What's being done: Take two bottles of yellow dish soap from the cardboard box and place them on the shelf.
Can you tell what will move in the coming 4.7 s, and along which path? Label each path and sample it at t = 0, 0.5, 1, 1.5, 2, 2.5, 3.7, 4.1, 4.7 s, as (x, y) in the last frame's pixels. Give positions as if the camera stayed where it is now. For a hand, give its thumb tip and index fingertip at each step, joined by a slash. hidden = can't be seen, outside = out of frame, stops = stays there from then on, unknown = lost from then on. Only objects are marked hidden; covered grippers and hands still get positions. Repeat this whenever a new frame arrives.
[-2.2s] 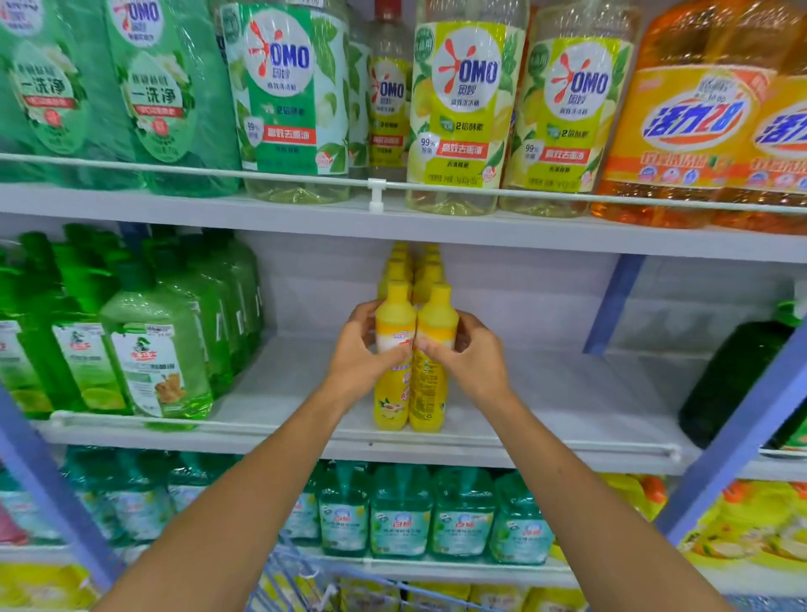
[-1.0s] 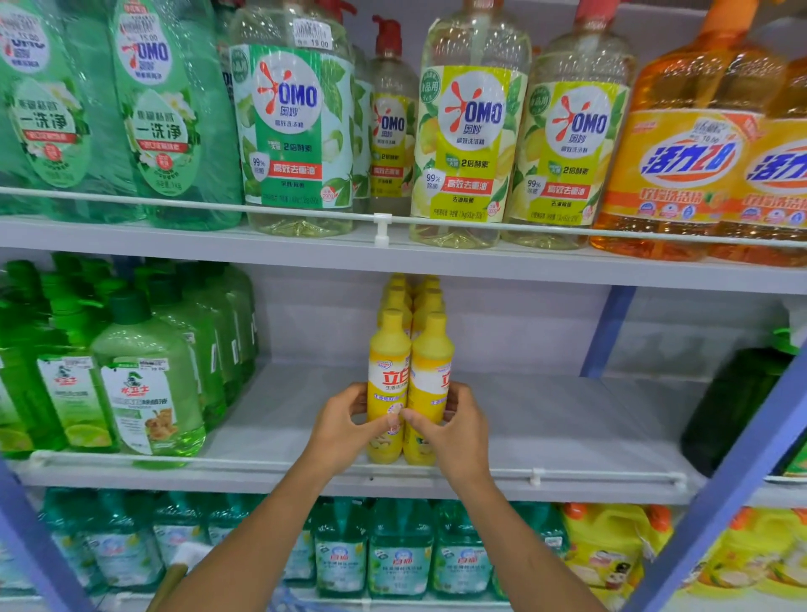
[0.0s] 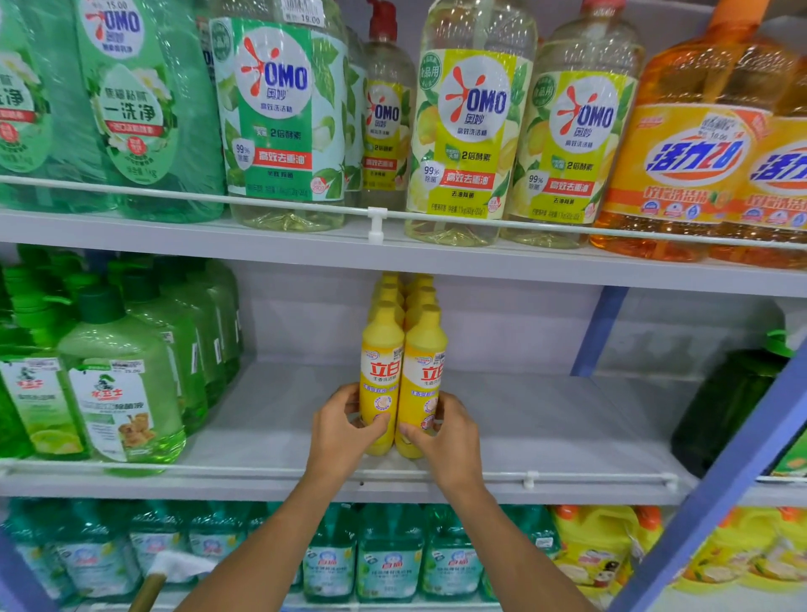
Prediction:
yellow dish soap bottle: (380, 379) (383, 376) (387, 372) (387, 372) (387, 372) (387, 369) (376, 317) stops
left hand: (391, 417)/(373, 389) (393, 411)/(377, 383) (395, 410)/(380, 382) (395, 410)/(380, 382) (394, 409)/(379, 383) (392, 409)/(379, 384) outside/(407, 572) outside outside
right hand: (397, 426)/(426, 398) (397, 415)/(430, 397) (400, 411)/(432, 394) (400, 412)/(431, 391) (401, 413)/(428, 391) (400, 415)/(427, 394) outside/(505, 537) outside/(550, 598) outside

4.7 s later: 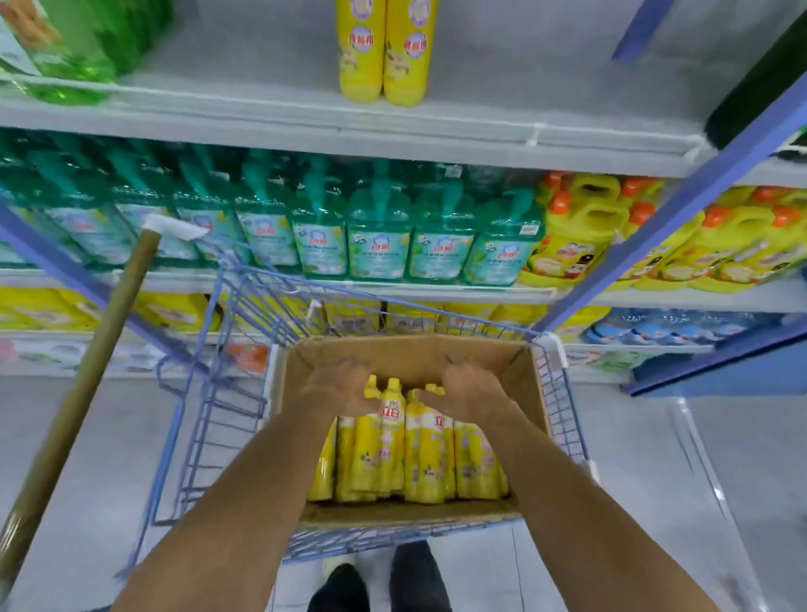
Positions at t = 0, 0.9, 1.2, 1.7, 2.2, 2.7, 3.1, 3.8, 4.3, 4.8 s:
yellow dish soap bottle: (367, 439) (372, 438) (382, 430) (402, 293) outside outside outside outside outside outside
yellow dish soap bottle: (431, 447) (422, 437) (408, 425) (442, 299) (462, 4) outside outside outside outside outside
left hand: (387, 404)/(368, 374) (389, 425)/(363, 413) (392, 422)/(381, 413) (410, 289)/(401, 264) outside outside outside (383, 10)/outside (387, 5)/outside (385, 14)/outside
right hand: (419, 391)/(438, 361) (405, 421)/(426, 401) (395, 409)/(413, 394) (426, 282)/(449, 262) outside outside outside outside outside outside

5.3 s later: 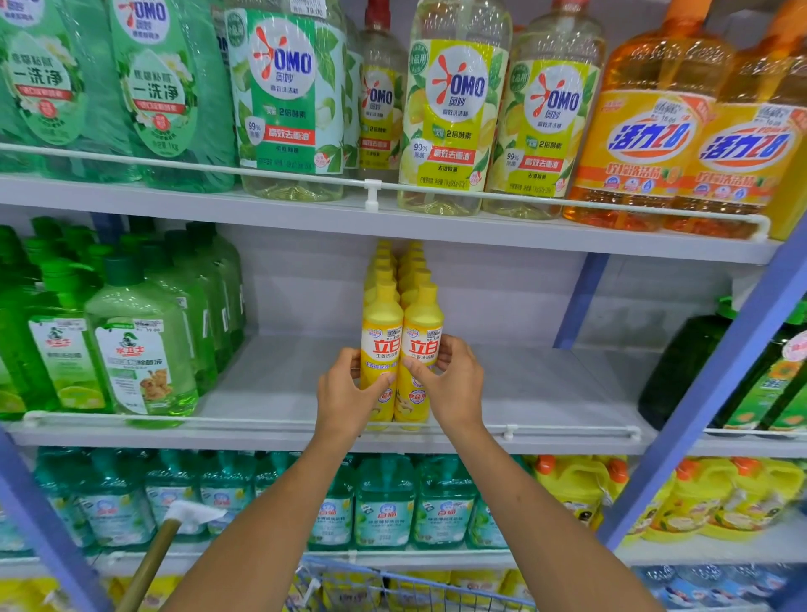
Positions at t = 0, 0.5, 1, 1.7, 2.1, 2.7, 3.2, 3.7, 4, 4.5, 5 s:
yellow dish soap bottle: outside outside outside outside outside outside outside outside outside (443, 581) (501, 375)
yellow dish soap bottle: outside outside outside outside outside outside outside outside outside outside (580, 405)
left hand: (396, 373)/(371, 355) (395, 374)/(371, 356) (397, 422)/(377, 366) outside/(444, 561) outside outside outside outside outside (476, 570)/(438, 533) (533, 372)/(491, 342)
right hand: (405, 357)/(432, 340) (404, 356)/(429, 342) (427, 406)/(459, 369) outside/(521, 542) outside outside outside outside outside (467, 571)/(484, 528) (527, 373)/(540, 346)

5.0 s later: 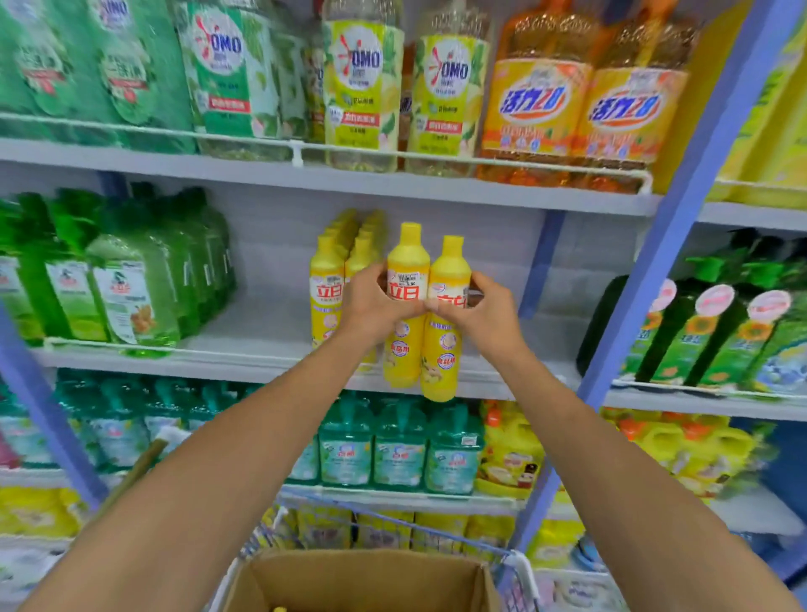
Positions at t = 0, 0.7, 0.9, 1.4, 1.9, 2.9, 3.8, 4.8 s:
yellow dish soap bottle: (405, 307) (425, 303) (425, 303) (427, 304) (425, 296) (418, 269) (415, 268) (416, 275)
yellow dish soap bottle: (445, 319) (460, 302) (458, 303) (459, 305) (456, 299) (443, 274) stops
left hand: (435, 306)/(407, 283) (448, 302)/(424, 287) (444, 313)/(422, 297) (438, 343)/(418, 324) (438, 334)/(416, 321) (428, 304)/(413, 294) (424, 302)/(410, 290) (441, 313)/(422, 306)
right hand: (428, 306)/(446, 287) (445, 291)/(461, 271) (444, 303)/(460, 284) (442, 340)/(458, 317) (441, 329)/(460, 318) (432, 303)/(446, 292) (428, 297)/(441, 288) (443, 305)/(455, 296)

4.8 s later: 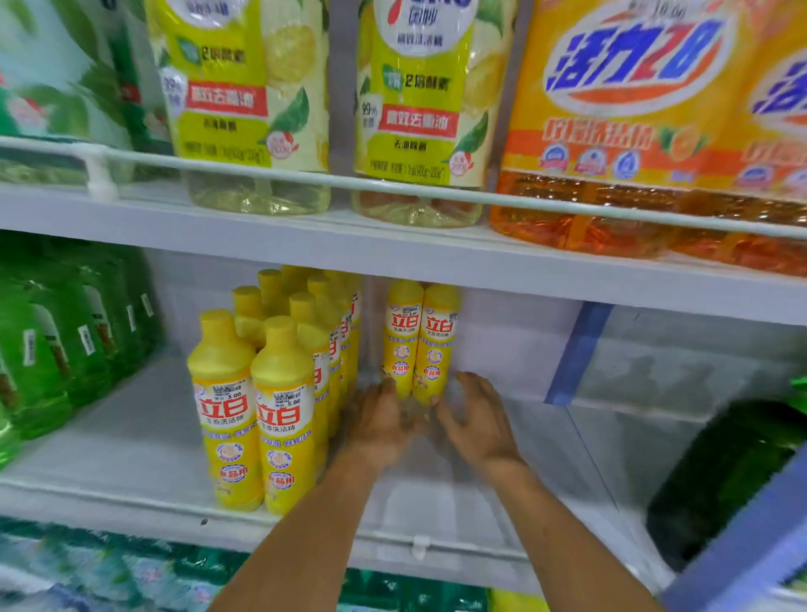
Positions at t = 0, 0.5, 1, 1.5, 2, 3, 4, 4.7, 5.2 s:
yellow dish soap bottle: hidden hidden outside outside outside outside outside outside (378, 466)
yellow dish soap bottle: hidden hidden outside outside outside outside outside outside (444, 505)
left hand: (431, 411)/(406, 390) (443, 551)/(394, 462) outside outside outside outside outside (316, 457)/(320, 433) (424, 347)/(404, 331)
right hand: (434, 399)/(456, 379) (433, 527)/(470, 456) outside outside outside outside outside (337, 545)/(381, 477) (426, 397)/(453, 360)

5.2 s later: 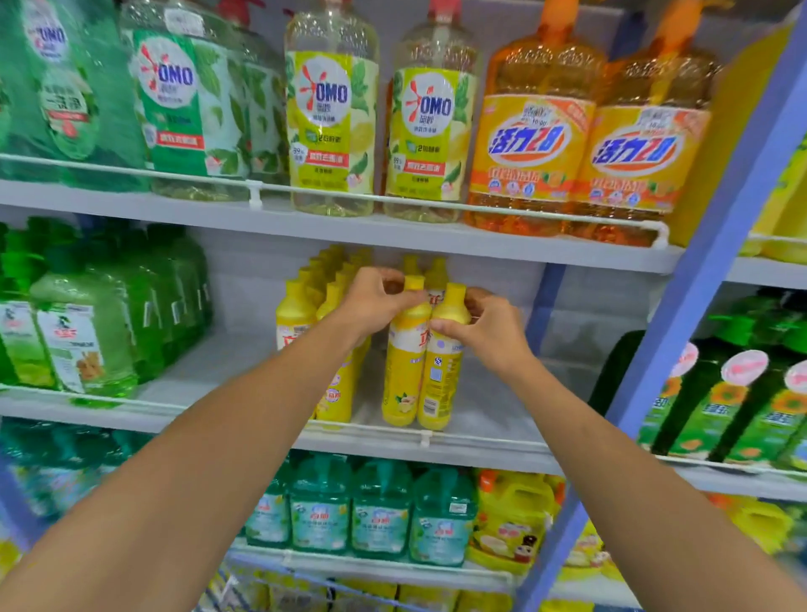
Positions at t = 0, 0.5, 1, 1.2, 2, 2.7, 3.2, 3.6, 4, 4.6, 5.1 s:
yellow dish soap bottle: (406, 352) (404, 355) (405, 353) (405, 352) (407, 348) (405, 346) (406, 346) (406, 341) stops
yellow dish soap bottle: (443, 357) (439, 357) (440, 356) (441, 355) (441, 351) (439, 351) (440, 350) (439, 348) (439, 345) (440, 345) (440, 339)
left hand: (427, 296)/(414, 291) (427, 323)/(414, 315) (419, 379)/(401, 350) (419, 382)/(399, 352) (417, 378)/(404, 355) (414, 372)/(401, 353) (416, 380)/(396, 359) (417, 373)/(398, 358) (418, 377)/(401, 360) (416, 378)/(394, 362) (418, 372)/(397, 359)
right hand: (429, 326)/(445, 307) (429, 340)/(446, 313) (426, 379)/(447, 359) (421, 372)/(449, 354) (419, 380)/(446, 365) (419, 384)/(438, 362) (423, 388)/(442, 366) (419, 392)/(441, 375) (417, 387)/(442, 375) (422, 388)/(441, 376) (419, 378)/(440, 371)

